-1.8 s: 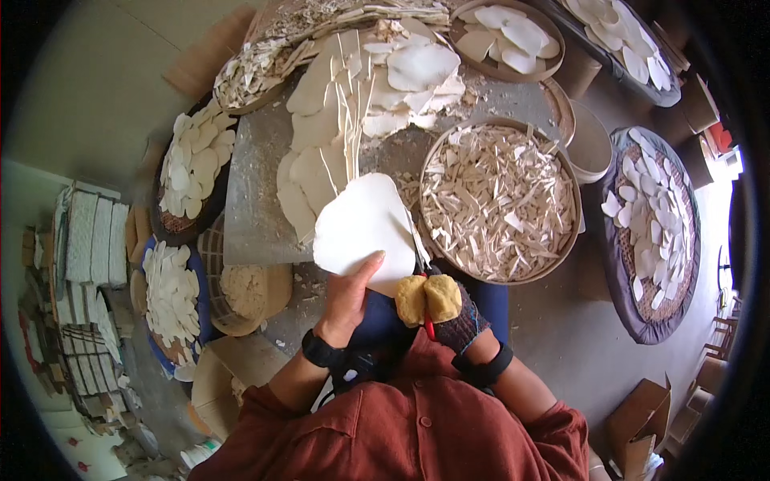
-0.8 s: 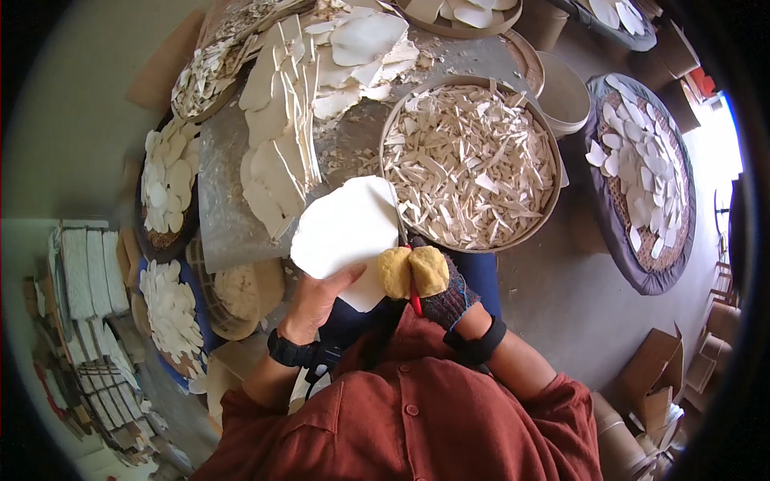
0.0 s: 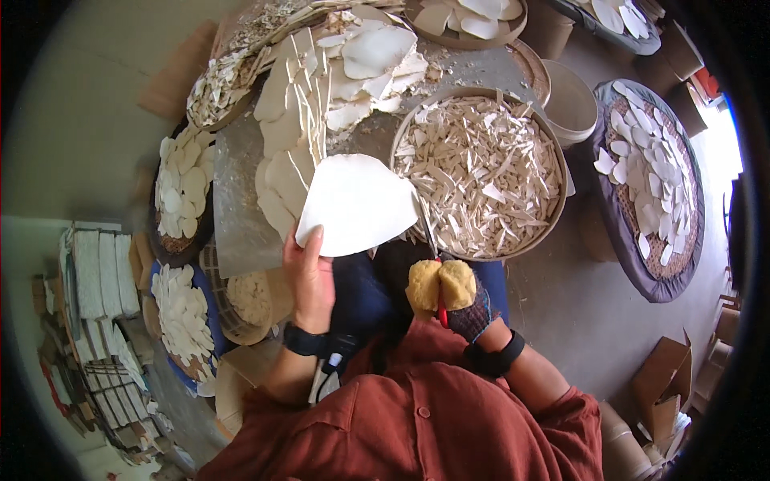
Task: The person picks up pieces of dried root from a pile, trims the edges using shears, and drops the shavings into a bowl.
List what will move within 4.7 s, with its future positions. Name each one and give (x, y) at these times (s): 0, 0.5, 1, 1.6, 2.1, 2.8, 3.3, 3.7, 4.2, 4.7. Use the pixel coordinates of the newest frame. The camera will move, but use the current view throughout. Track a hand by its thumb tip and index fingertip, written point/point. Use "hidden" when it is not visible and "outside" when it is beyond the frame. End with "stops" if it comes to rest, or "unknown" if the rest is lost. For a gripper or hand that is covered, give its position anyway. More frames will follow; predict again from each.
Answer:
shears with yellow padded handles: (438, 267) (418, 272) (419, 269) (418, 269) (423, 275) (446, 295) (413, 256) (409, 266) (409, 267) (444, 262)
large white root slice: (357, 204) (336, 215) (343, 220) (347, 231) (349, 241) (327, 218) (336, 241) (341, 242) (336, 248) (336, 303)
left hand: (320, 231)/(312, 211) (353, 235)/(350, 221) (356, 242)/(354, 225) (355, 255)/(353, 232) (355, 263)/(357, 241) (323, 238)/(315, 218) (335, 260)/(311, 230) (332, 259)/(317, 224) (317, 267)/(308, 219) (322, 312)/(348, 257)
right hand: (426, 286)/(419, 274) (411, 289)/(404, 283) (408, 295)/(401, 281) (408, 291)/(402, 282) (412, 299)/(407, 284) (449, 299)/(435, 293) (401, 279)/(394, 263) (394, 298)/(391, 280) (412, 277)/(391, 277) (433, 273)/(412, 260)

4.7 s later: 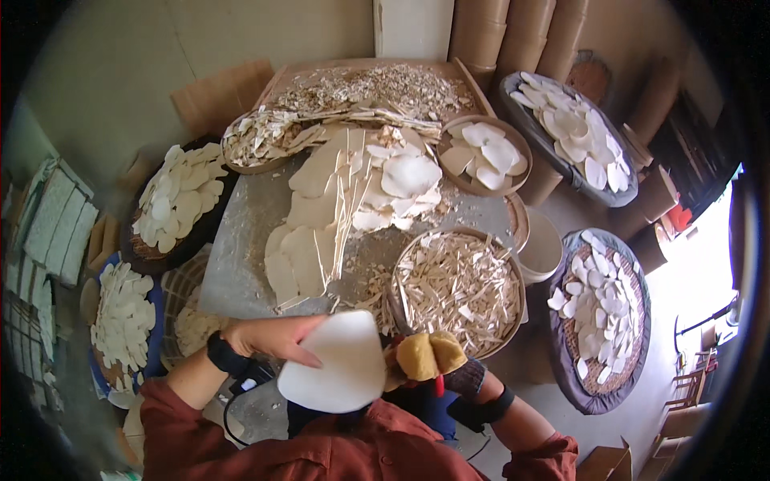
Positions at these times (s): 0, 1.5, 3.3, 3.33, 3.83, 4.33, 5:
shears with yellow padded handles: (423, 352) hidden (503, 333) (504, 328) hidden hidden (451, 376)
stack of untrimmed root slices: hidden hidden hidden hidden (344, 116) (345, 112) (312, 249)
left hand: (327, 367)/(354, 330) (393, 136)/(387, 134) (354, 184)/(365, 166) (355, 181)/(365, 167) (327, 126)/(337, 111) (322, 123)/(327, 115) (305, 222)/(307, 200)
right hand: (414, 359)/(398, 347) (528, 335)/(518, 331) (493, 334)/(495, 318) (485, 334)/(497, 317) (504, 318)/(495, 317) (498, 322)/(489, 319) (452, 379)/(445, 373)

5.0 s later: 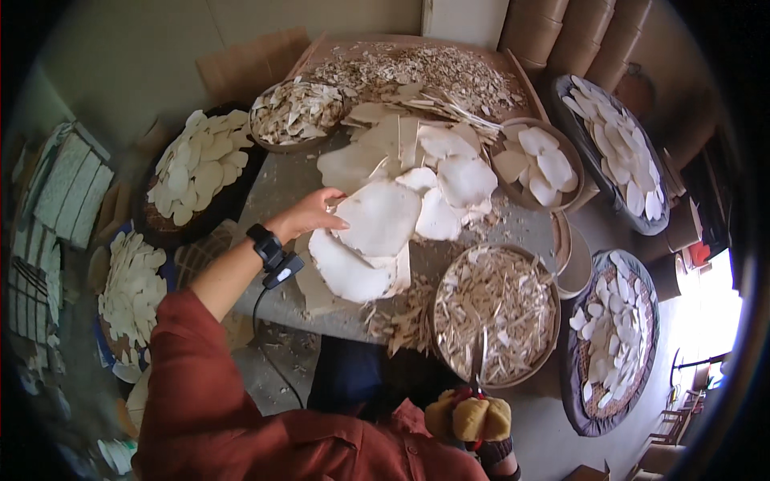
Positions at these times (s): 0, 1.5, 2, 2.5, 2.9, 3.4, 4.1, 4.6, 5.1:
shears with yellow padded handles: (475, 397) (433, 429) (436, 424) (437, 424) (442, 384) (425, 374) (411, 382) stops
stack of untrimmed root slices: (359, 255) (364, 274) stops
broad bark-edged root slice: (379, 216) (365, 226) (361, 228) (372, 214) (383, 250) (396, 344) (378, 344) (378, 356) (377, 358)
left hand: (353, 223)/(356, 195) (359, 244)/(360, 217) (353, 267)/(347, 224) (338, 218)/(336, 210) (358, 274)/(347, 246) (380, 371)/(352, 330) (370, 361)/(346, 314) (367, 369)/(352, 319) (362, 370)/(356, 315)
right hand: (475, 400)/(470, 394) (423, 446)/(420, 425) (423, 436)/(420, 420) (425, 437)/(424, 421) (421, 401)/(422, 388) (409, 383)/(402, 371) (396, 397)/(388, 387) (406, 395)/(397, 385) (416, 392)/(403, 385)

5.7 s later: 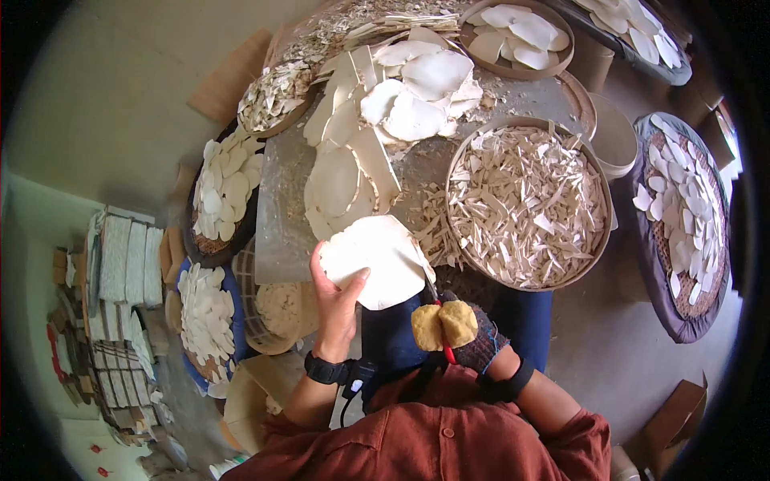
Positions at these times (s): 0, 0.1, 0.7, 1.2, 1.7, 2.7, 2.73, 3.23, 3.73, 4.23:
shears with yellow padded handles: (439, 308) (439, 310) (439, 309) (446, 310) (475, 304) (468, 308) (468, 309) (482, 302) (502, 301) (480, 316)
broad bark-edged root slice: (374, 261) (372, 263) (382, 278) (385, 283) (421, 282) (407, 260) (406, 260) (423, 275) (446, 276) (408, 254)
left hand: (366, 273)/(328, 243) (365, 274)/(329, 243) (372, 287)/(342, 251) (376, 288)/(352, 243) (406, 299)/(380, 240) (394, 275)/(379, 229) (392, 275)/(378, 229) (407, 285)/(409, 233) (431, 284)/(435, 226) (388, 245)/(375, 213)
right hand: (427, 326)/(422, 316) (428, 328)/(423, 318) (425, 332)/(420, 322) (434, 329)/(428, 319) (460, 318)/(453, 306) (456, 327)/(449, 316) (454, 328)/(448, 318) (473, 319)/(461, 311) (487, 323)/(480, 308) (467, 348)/(467, 322)

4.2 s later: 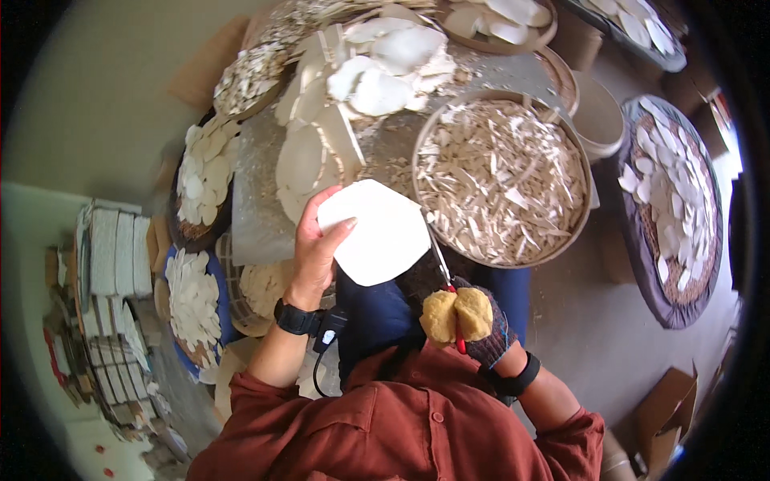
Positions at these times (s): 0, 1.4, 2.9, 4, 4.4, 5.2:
shears with yellow padded handles: (451, 293) (422, 308) (471, 281) (456, 273) (456, 274) (461, 282)
half-round white root slice: (300, 159) (309, 154) (425, 217) (390, 210) (401, 221) (412, 224)
left hand: (354, 221)/(342, 189) (303, 167)/(279, 132) (417, 233)/(403, 182) (382, 229)/(370, 199) (393, 237)/(366, 200) (407, 233)/(388, 188)
right hand: (438, 326)/(438, 300) (418, 309)/(408, 306) (455, 301)/(449, 290) (430, 309)/(427, 280) (446, 284)/(433, 278) (446, 300)/(439, 293)

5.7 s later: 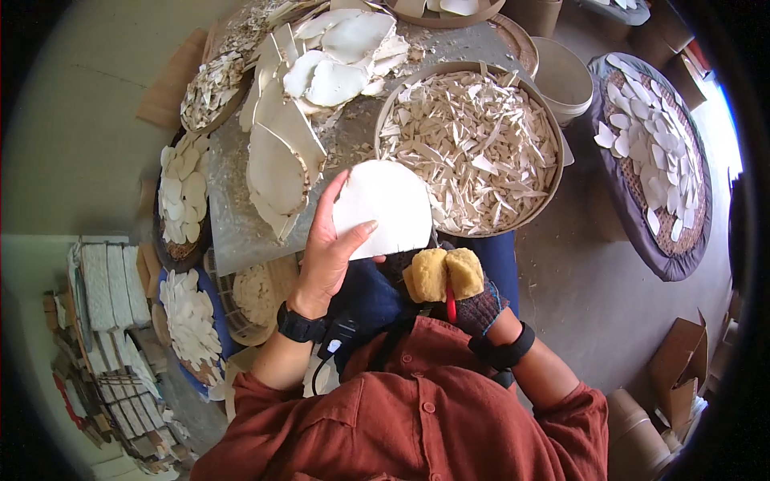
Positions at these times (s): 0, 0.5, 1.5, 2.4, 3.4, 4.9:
shears with yellow padded handles: (442, 259) (452, 252) (448, 252) (450, 255) (415, 269) (468, 335)
half-round white root slice: (383, 208) (394, 206) (393, 210) (382, 205) (355, 233) hidden
left hand: (373, 224)/(349, 174) (378, 220)/(350, 185) (387, 220)/(360, 183) (370, 214)/(348, 177) (340, 231)/(337, 196) (481, 53)/(502, 25)
right hand: (425, 282)/(420, 268) (441, 274)/(432, 261) (431, 280)/(423, 268) (435, 291)/(430, 271) (406, 290)/(398, 277) (458, 324)/(448, 320)

